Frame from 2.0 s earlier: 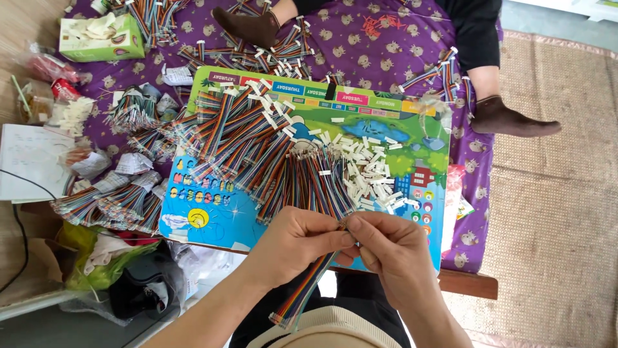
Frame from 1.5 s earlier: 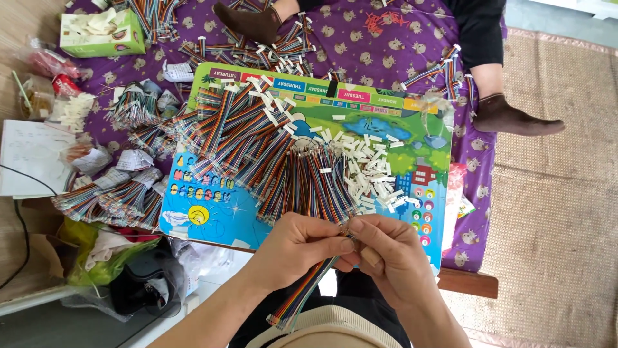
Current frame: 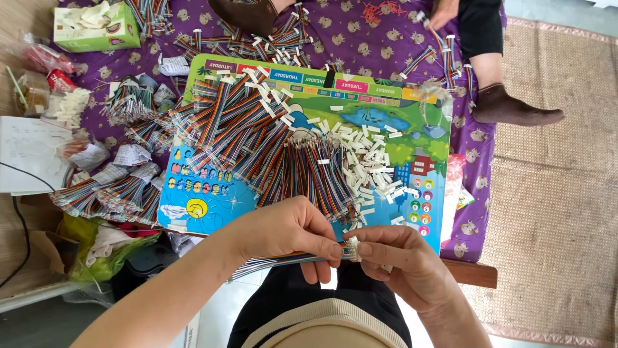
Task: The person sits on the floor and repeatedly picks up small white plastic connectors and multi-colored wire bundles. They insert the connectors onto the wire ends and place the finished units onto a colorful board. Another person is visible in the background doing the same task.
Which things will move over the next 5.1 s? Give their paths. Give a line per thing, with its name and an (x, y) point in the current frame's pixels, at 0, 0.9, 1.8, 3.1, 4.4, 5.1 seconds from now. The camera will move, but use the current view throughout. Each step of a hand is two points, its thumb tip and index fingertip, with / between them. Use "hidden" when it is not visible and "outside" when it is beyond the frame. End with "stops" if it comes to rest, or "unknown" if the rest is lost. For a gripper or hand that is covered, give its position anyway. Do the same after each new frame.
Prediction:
small white connector: (353, 248) (347, 247) (346, 240) (341, 237) (338, 239) hidden
left hand: (344, 255)/(336, 269) (338, 256)/(329, 265) (338, 245)/(329, 260) (327, 236)/(316, 257) (327, 242)/(319, 261) (291, 160)/(286, 146)
right hand: (360, 251)/(347, 238) (354, 250)/(346, 239) (345, 243)/(344, 238) (341, 241)/(337, 235) (336, 242)/(335, 241) (325, 221)/(345, 213)

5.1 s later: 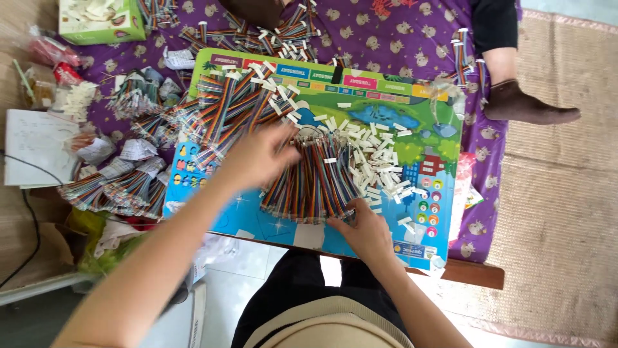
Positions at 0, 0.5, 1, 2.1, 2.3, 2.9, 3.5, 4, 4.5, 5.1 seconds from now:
rainbow ribbon cable: hidden (313, 207) (301, 252) (303, 252) (301, 244) (302, 250) (291, 247) stops
small white connector: hidden hidden hidden hidden hidden (356, 227) (357, 239) (354, 239) (354, 242) (354, 245)
left hand: (294, 158)/(289, 144) (328, 209)/(317, 225) (323, 201)/(335, 203) (346, 219)/(350, 225) (339, 217)/(347, 220) (347, 237)/(350, 245) (341, 246)/(336, 257) (340, 248)/(329, 257) stops
right hand: (329, 220)/(349, 211) (328, 217)/(320, 226) (327, 249)/(341, 269) (371, 198)/(349, 199) (364, 219)/(354, 200) (356, 242)/(348, 224) (363, 242)/(355, 228) (361, 242)/(352, 227) (357, 245)/(353, 231) (358, 249)/(353, 237)

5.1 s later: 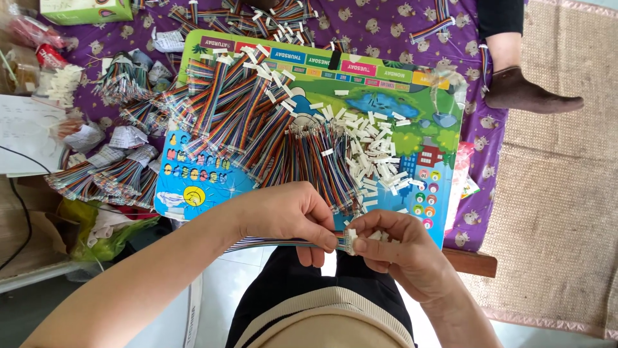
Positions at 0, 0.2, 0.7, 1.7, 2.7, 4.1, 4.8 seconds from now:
rainbow ribbon cable: (284, 242) (285, 243) (286, 245) (312, 230) (224, 150) hidden hidden
small white connector: (351, 240) (352, 239) (348, 236) (343, 223) (222, 112) hidden hidden
bunch of rainbow cables with white connectors: (233, 106) (233, 106) (233, 106) (233, 106) (233, 106) (311, 1) (297, 15)
left hand: (338, 248)/(327, 255) (339, 246)/(327, 251) (339, 245)/(326, 257) (333, 227)/(317, 235) (302, 186)/(291, 171) (298, 40)/outside (318, 65)/(301, 72)
right hand: (355, 246)/(350, 233) (353, 245)/(353, 232) (348, 242)/(350, 235) (342, 226)/(346, 222) (366, 155)/(377, 151) (369, 158)/(377, 156) (369, 163)/(377, 158)

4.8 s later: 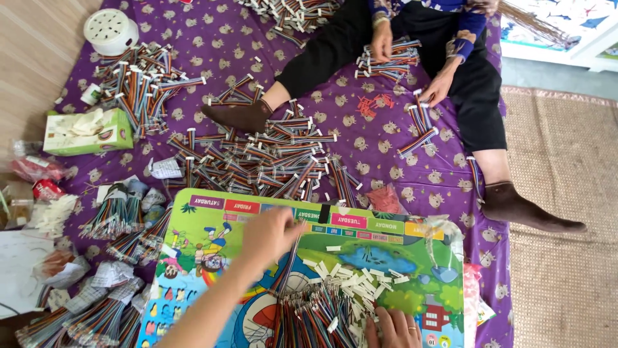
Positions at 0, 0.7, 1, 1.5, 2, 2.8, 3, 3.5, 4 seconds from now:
rainbow ribbon cable: (289, 259) (272, 306) outside outside outside outside outside outside outside
handful of white connectors: hidden (382, 323) (394, 336) outside outside (390, 345) outside outside outside
left hand: (307, 224)/(289, 232) (279, 302)/(281, 305) (298, 345)/(301, 345) outside outside outside outside outside outside
right hand: (369, 319)/(377, 312) (387, 311)/(378, 320) (400, 312)/(387, 312) outside outside (386, 324)/(369, 328) outside outside outside

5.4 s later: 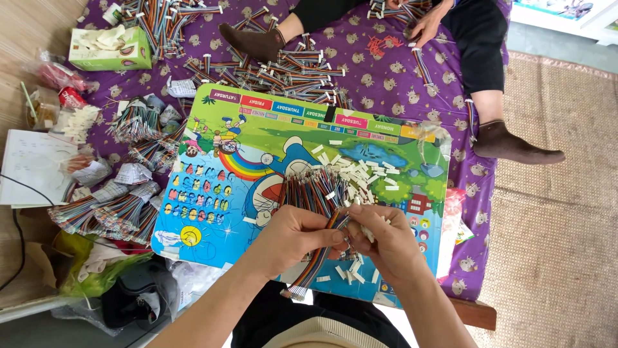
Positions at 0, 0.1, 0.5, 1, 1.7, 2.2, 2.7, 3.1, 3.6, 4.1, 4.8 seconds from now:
rainbow ribbon cable: (318, 256) (317, 257) (319, 260) (314, 264) (315, 266) (303, 267) (330, 231) (326, 235) (320, 228) (322, 232) (317, 232)
handful of white connectors: (371, 230) (372, 230) (367, 229) (362, 231) (358, 237) (360, 238) (362, 238) (362, 242) (363, 243) (358, 239) (368, 242)
left hand: (348, 237)/(348, 243) (348, 239)/(347, 245) (347, 246)/(348, 247) (341, 251)/(342, 251) (342, 251)/(345, 251) (342, 242)/(344, 250) (341, 233)/(347, 237) (337, 231)/(346, 231) (332, 228)/(340, 228) (335, 235)/(343, 236) (336, 230)/(343, 232)
right hand: (354, 206)/(341, 215) (355, 207)/(343, 217) (349, 204)/(343, 222) (336, 205)/(331, 227) (341, 210)/(340, 232) (340, 212)/(330, 230) (354, 206)/(358, 243) (349, 209)/(353, 241) (352, 213)/(343, 227) (349, 222)/(328, 213) (341, 236)/(337, 226)

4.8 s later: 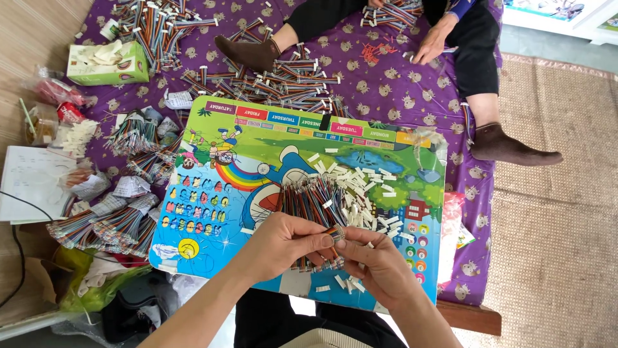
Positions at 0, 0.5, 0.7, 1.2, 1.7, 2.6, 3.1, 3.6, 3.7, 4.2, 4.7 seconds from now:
rainbow ribbon cable: (314, 244) (311, 250) (311, 250) (291, 261) (288, 261) (290, 260) (289, 260) (283, 268) (285, 268) (281, 272) (284, 275)
small white connector: (341, 234) (341, 238) (343, 239) (341, 247) (340, 251) (336, 255) (335, 251) (330, 260) stops
handful of white connectors: (366, 251) (365, 247) (368, 252) (377, 255) (376, 251) (369, 252) (366, 256) (360, 264) (363, 264) stops
left hand: (332, 242)/(340, 242) (331, 248)/(339, 247) (332, 249)/(341, 248) (327, 257)/(329, 266) (327, 258)/(326, 268) (324, 264)/(316, 273) (329, 259)/(319, 273) (322, 267)/(311, 282) (323, 266)/(317, 281) (323, 257)/(321, 274) (320, 262)/(307, 279)
right hand: (338, 246)/(334, 236) (339, 248)/(334, 232) (340, 248)/(334, 240) (347, 252)/(342, 241) (346, 257)/(344, 245) (338, 261)/(343, 255) (336, 257)/(340, 253) (327, 268)/(334, 266) (330, 268)/(334, 265) stops

